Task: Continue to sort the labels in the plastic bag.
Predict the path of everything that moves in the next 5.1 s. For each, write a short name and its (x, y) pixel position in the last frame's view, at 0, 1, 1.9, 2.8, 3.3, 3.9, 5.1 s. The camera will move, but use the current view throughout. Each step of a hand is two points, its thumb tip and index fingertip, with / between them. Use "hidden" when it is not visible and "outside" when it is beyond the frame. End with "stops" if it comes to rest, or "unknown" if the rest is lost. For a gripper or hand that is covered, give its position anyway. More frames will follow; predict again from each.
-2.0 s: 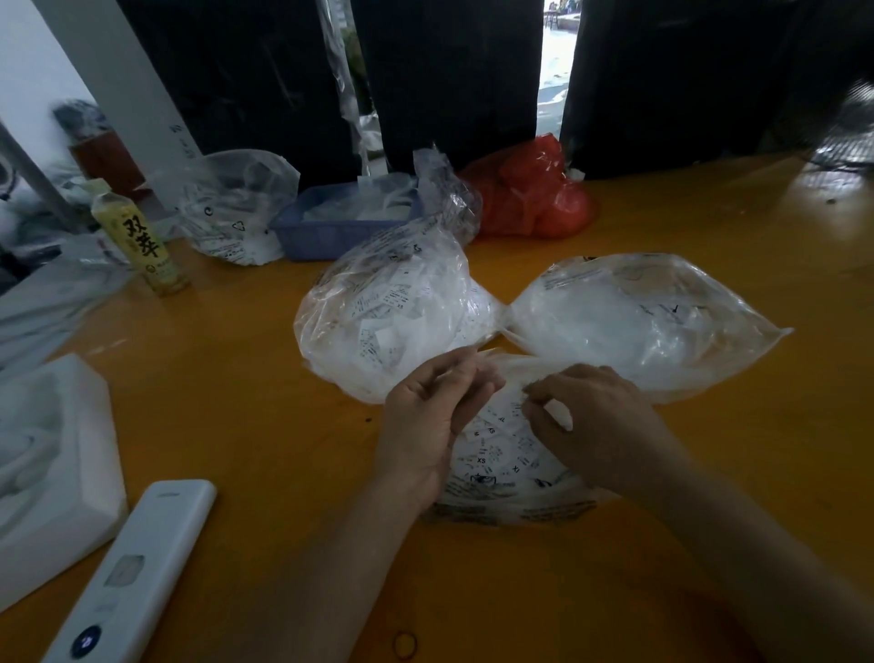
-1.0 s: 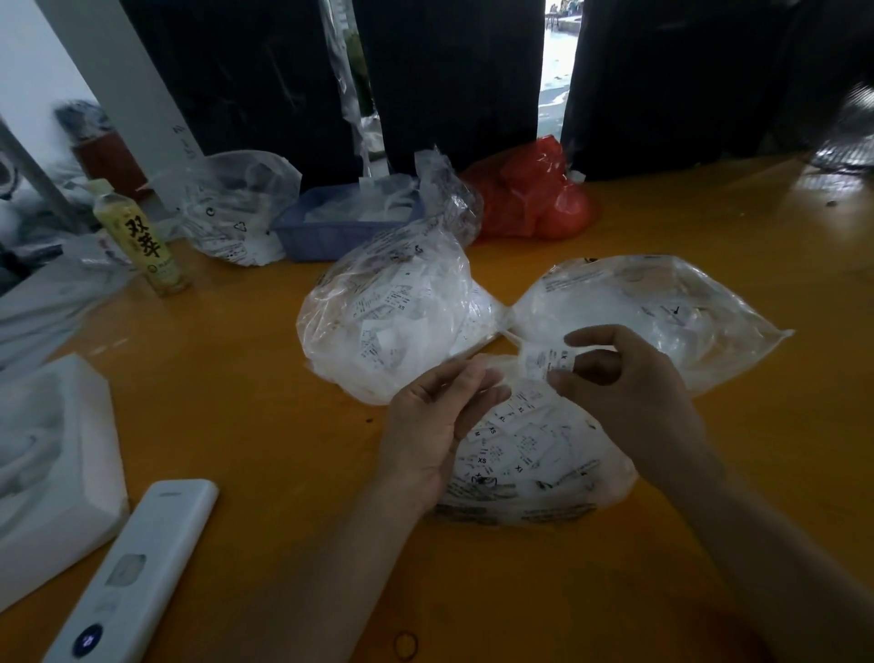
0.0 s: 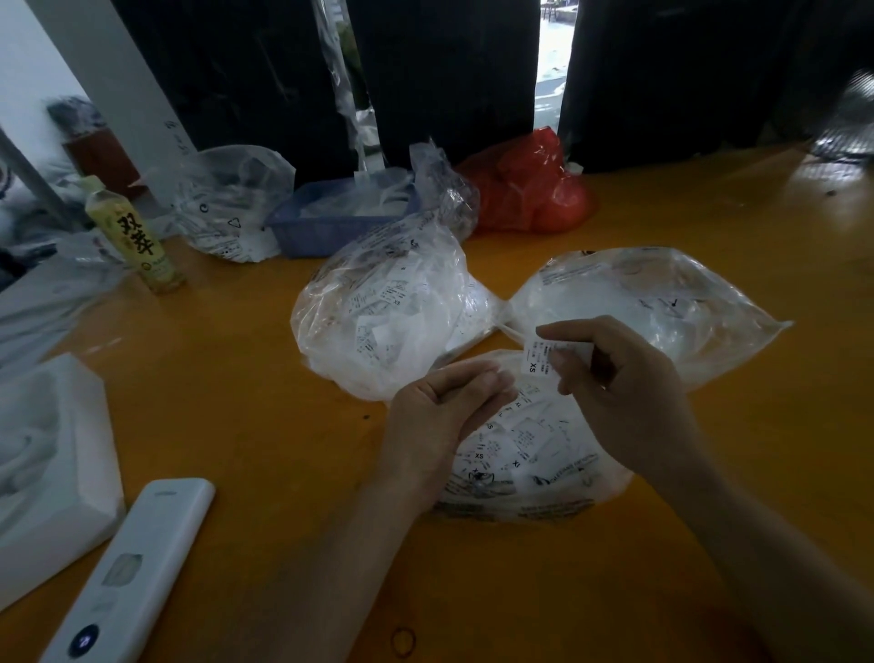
white printed label: (545, 357) (506, 384) (374, 303) hidden hidden hidden hidden
small clear plastic pouch: (494, 376) (497, 386) (374, 303) hidden hidden hidden hidden
small clear plastic pouch: hidden hidden hidden hidden (620, 322) (633, 308) (500, 375)
left hand: (499, 375)/(500, 363) (492, 369)/(492, 358) (359, 321)/(364, 296) (417, 348)/(437, 326) (455, 363)/(483, 348) (458, 366)/(486, 350) (495, 356)/(501, 353)
right hand: (557, 352)/(541, 328) (530, 372)/(528, 361) (626, 330)/(616, 308) (636, 318)/(642, 347) (643, 322)/(632, 316) (651, 317)/(644, 333) (512, 387)/(508, 359)

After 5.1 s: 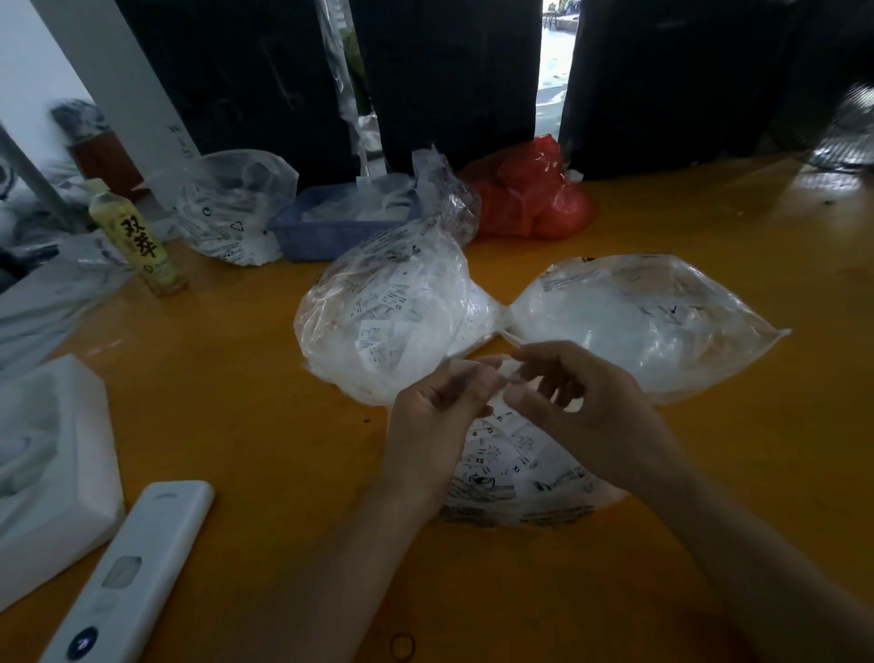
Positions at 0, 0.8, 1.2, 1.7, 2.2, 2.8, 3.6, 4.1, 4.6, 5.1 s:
white printed label: hidden hidden hidden (542, 358) (583, 354) (542, 365) (495, 387) (470, 393) (467, 370) (424, 353)
small clear plastic pouch: (501, 380) (492, 369) (483, 373) (483, 372) (492, 383) (504, 382) (492, 390) (473, 393) (470, 370) (425, 353)
left hand: (497, 362)/(502, 358) (484, 377)/(482, 363) (478, 374)/(479, 364) (477, 373)/(487, 365) (491, 374)/(494, 370) (499, 376)/(504, 370) (491, 377)/(490, 365) (493, 369)/(491, 361) (473, 366)/(469, 337) (386, 346)/(393, 331)
right hand: (514, 392)/(509, 364) (534, 381)/(530, 379) (527, 402)/(520, 399) (549, 361)/(556, 347) (559, 353)/(559, 347) (542, 365)/(538, 356) (519, 386)/(519, 383) (504, 404)/(500, 390) (545, 364)/(533, 355) (635, 358)/(624, 348)

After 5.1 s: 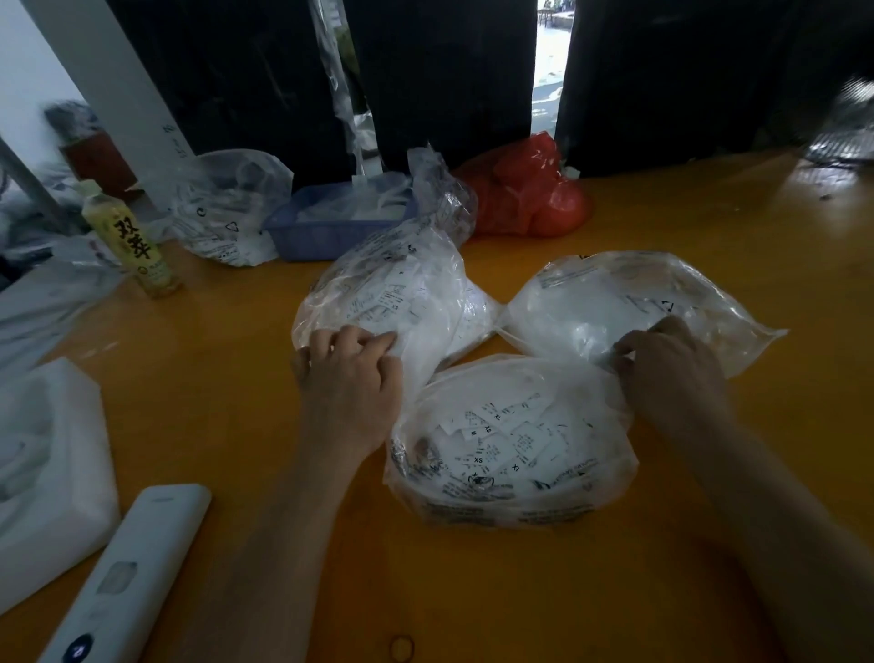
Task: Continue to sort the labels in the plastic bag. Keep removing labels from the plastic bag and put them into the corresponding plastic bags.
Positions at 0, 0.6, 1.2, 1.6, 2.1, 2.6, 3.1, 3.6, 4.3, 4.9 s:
white printed label: (419, 353) (377, 338) stops
white printed label: hidden hidden hidden hidden hidden hidden hidden hidden (553, 379) (526, 377)
small clear plastic pouch: (420, 353) (377, 338) stops
small clear plastic pouch: hidden hidden (502, 373) (501, 381) (506, 385) (506, 384) (492, 393) (475, 386) (481, 391) (486, 390)
left hand: (382, 346)/(389, 331) (418, 355)/(420, 325) (516, 384)/(498, 355) (486, 373)/(487, 367) (499, 372)/(504, 373) (494, 387)/(491, 382) (490, 389)/(476, 383) (468, 386)/(474, 373) (472, 388)/(473, 375) (481, 388)/(478, 376)
right hand: (633, 356)/(621, 346) (623, 330)/(628, 304) (522, 396)/(509, 363) (517, 390)/(514, 355) (521, 391)/(513, 365) (523, 384)/(523, 378) (520, 411)/(516, 401) (500, 421)/(503, 404) (541, 380)/(538, 363) (528, 372)/(531, 368)

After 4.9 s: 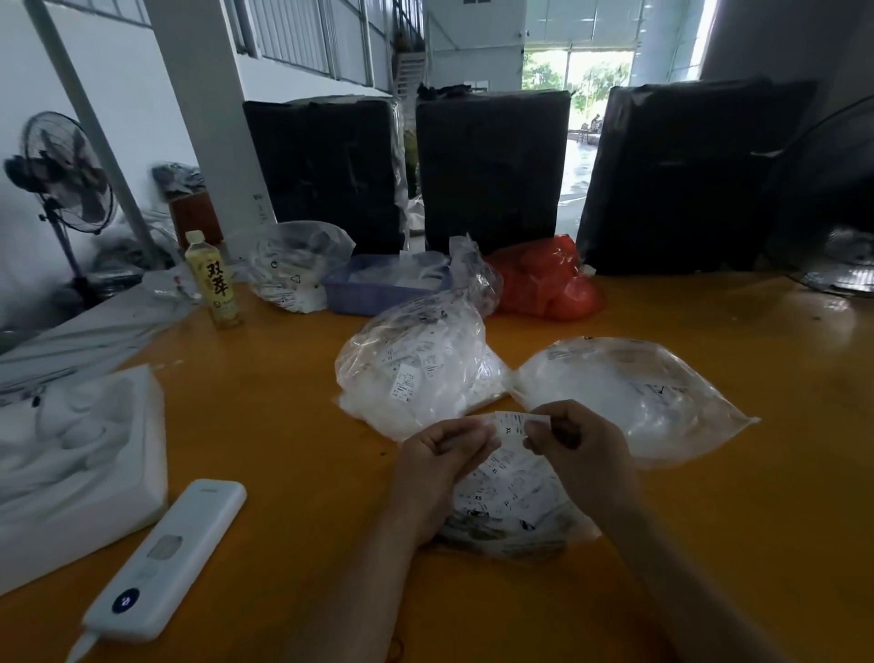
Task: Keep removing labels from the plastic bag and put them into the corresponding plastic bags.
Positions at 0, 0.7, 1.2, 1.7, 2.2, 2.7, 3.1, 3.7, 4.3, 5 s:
white printed label: (526, 427) (519, 435) (518, 438) (522, 432) (537, 427) (524, 431) (505, 436) (494, 434) hidden hidden
left hand: (488, 429)/(486, 422) (489, 432)/(489, 426) (489, 432)/(486, 425) (497, 441)/(496, 433) (489, 434)/(485, 427) (494, 438)/(488, 425) (490, 442)/(485, 431) (497, 437)/(496, 416) (413, 378)/(421, 362) (501, 412)/(503, 398)
right hand: (529, 423)/(531, 419) (522, 432)/(524, 429) (521, 439)/(523, 436) (527, 434)/(525, 423) (535, 428)/(538, 423) (527, 434)/(528, 428) (515, 442)/(509, 420) (527, 428)/(526, 419) (619, 426)/(614, 407) (529, 419)/(524, 434)

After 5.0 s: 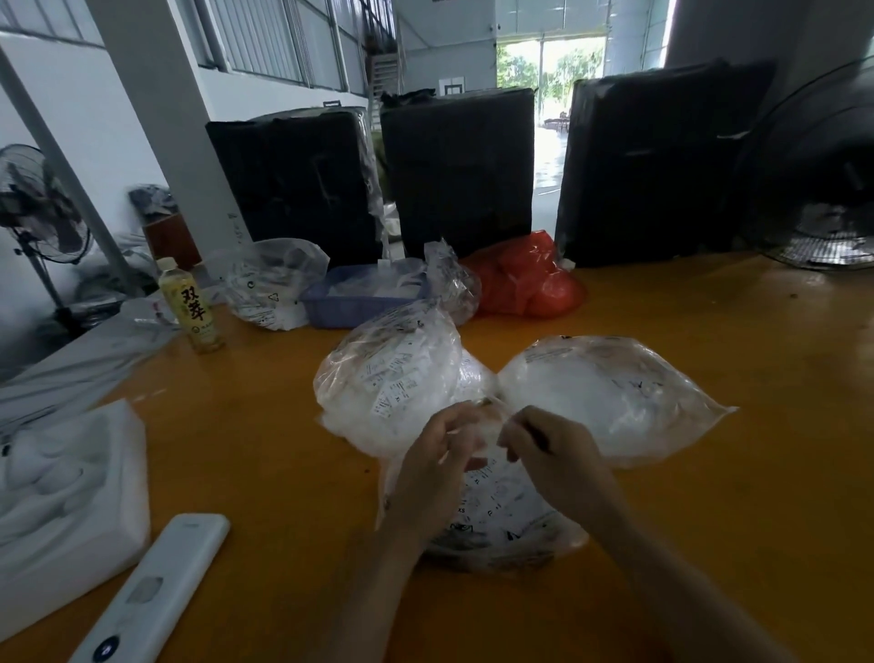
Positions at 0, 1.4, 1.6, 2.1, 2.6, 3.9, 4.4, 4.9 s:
white printed label: hidden hidden hidden (530, 422) (518, 430) (471, 456) (424, 374) hidden
small clear plastic pouch: (488, 427) (459, 432) (459, 433) (467, 445) (481, 449) (471, 456) (424, 374) hidden
left hand: (475, 423)/(480, 408) (454, 437)/(456, 423) (453, 437)/(458, 425) (461, 437)/(468, 435) (474, 442)/(483, 437) (465, 436)/(467, 426) (408, 390)/(416, 369) (384, 389)/(394, 375)
right hand: (506, 427)/(501, 444) (482, 471)/(477, 461) (499, 445)/(495, 448) (516, 422)/(534, 380) (507, 430)/(502, 422) (486, 453)/(481, 437) (564, 398)/(558, 377) (597, 426)/(587, 412)

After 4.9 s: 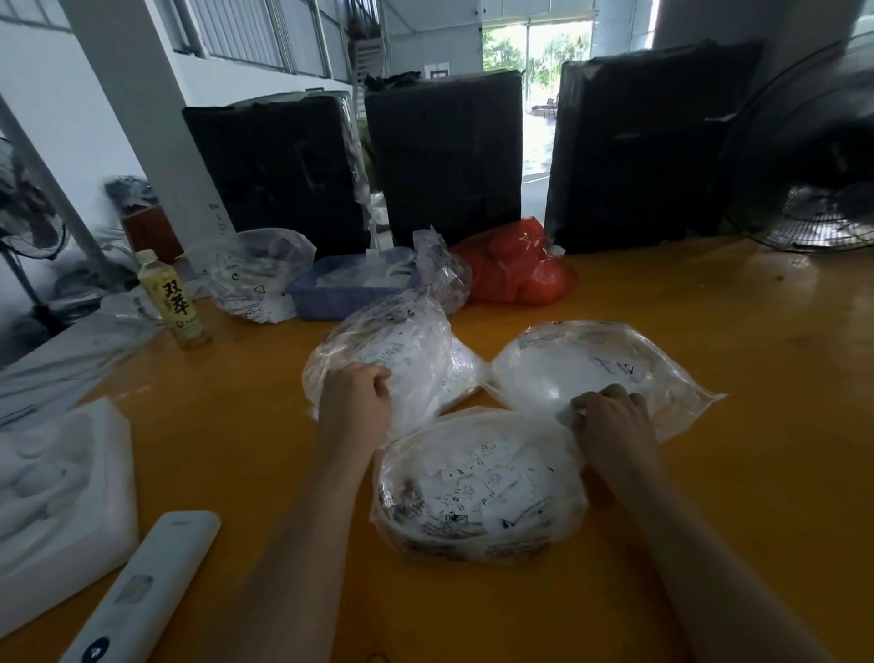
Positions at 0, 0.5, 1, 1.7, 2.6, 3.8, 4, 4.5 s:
white printed label: hidden hidden hidden hidden hidden (524, 394) (508, 401) (505, 424)
small clear plastic pouch: hidden (556, 377) (489, 428) (482, 435) (453, 424) (466, 435) (471, 435) (477, 436)
left hand: (375, 379)/(385, 365) (436, 385)/(447, 369) (466, 413)/(488, 412) (465, 421)/(480, 425) (449, 422)/(449, 415) (458, 427)/(467, 427) (463, 427)/(474, 425) (468, 425)/(473, 421)
right hand: (589, 411)/(580, 397) (562, 374)/(557, 378) (502, 421)/(495, 446) (493, 424)/(495, 434) (487, 454)/(484, 449) (526, 405)/(527, 390) (521, 406)/(508, 387) (514, 422)/(499, 408)

